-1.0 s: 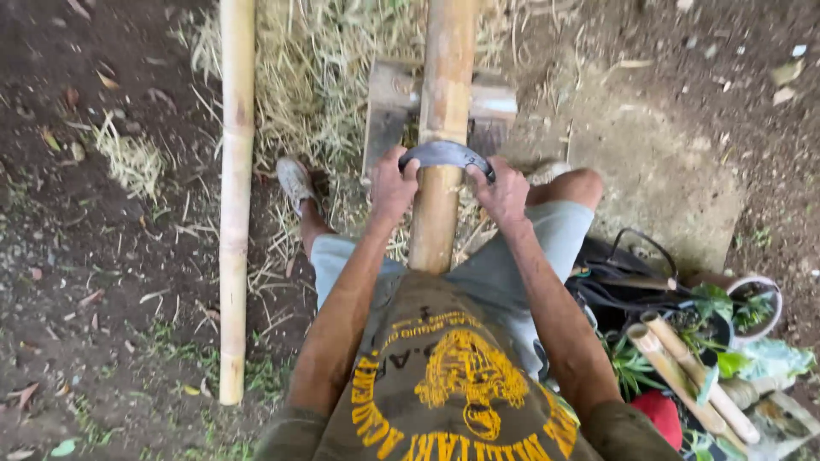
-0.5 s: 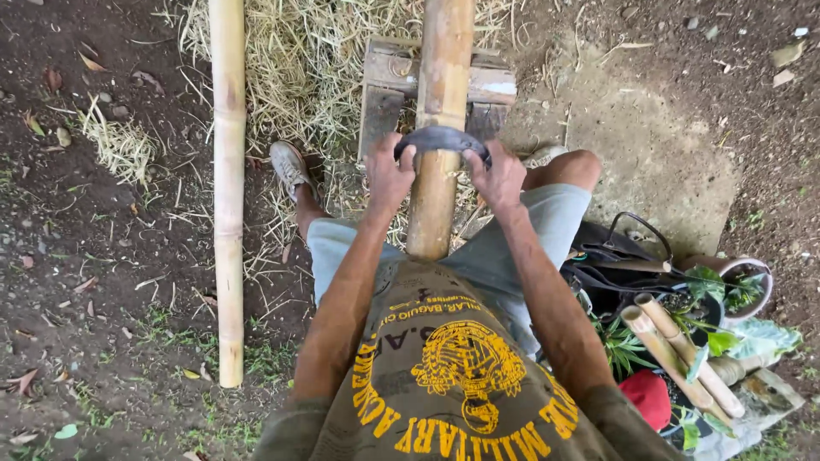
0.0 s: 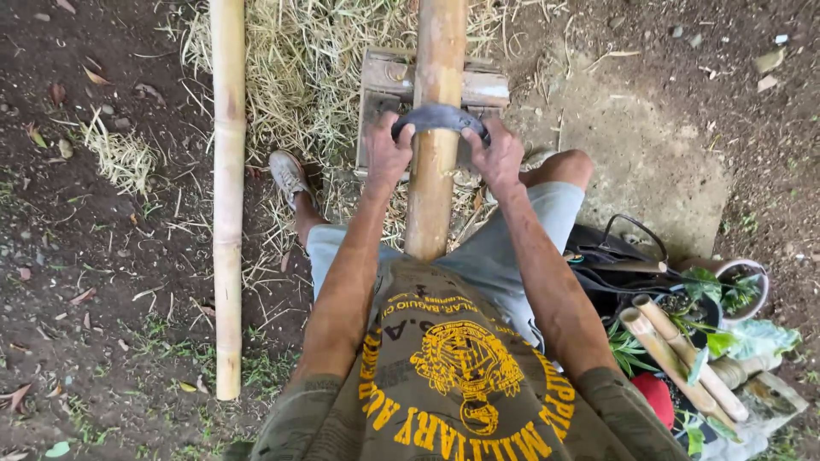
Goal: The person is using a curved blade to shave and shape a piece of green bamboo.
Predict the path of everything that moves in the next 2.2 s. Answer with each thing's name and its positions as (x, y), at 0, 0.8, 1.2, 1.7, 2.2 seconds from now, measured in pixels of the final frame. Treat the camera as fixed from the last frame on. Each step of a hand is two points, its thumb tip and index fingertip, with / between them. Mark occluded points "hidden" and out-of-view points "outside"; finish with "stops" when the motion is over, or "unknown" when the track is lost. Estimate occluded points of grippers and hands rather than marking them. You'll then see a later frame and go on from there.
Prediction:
curved metal blade: (438, 117) (451, 109) (448, 159) (457, 143) (447, 141)
left hand: (411, 125)/(399, 123) (422, 117)/(410, 110) (421, 167)/(409, 161) (429, 148)/(418, 139) (418, 151)/(408, 145)
right hand: (464, 131)/(480, 132) (475, 124)/(493, 123) (471, 172)/(486, 169) (477, 158)/(489, 160) (470, 158)/(487, 156)

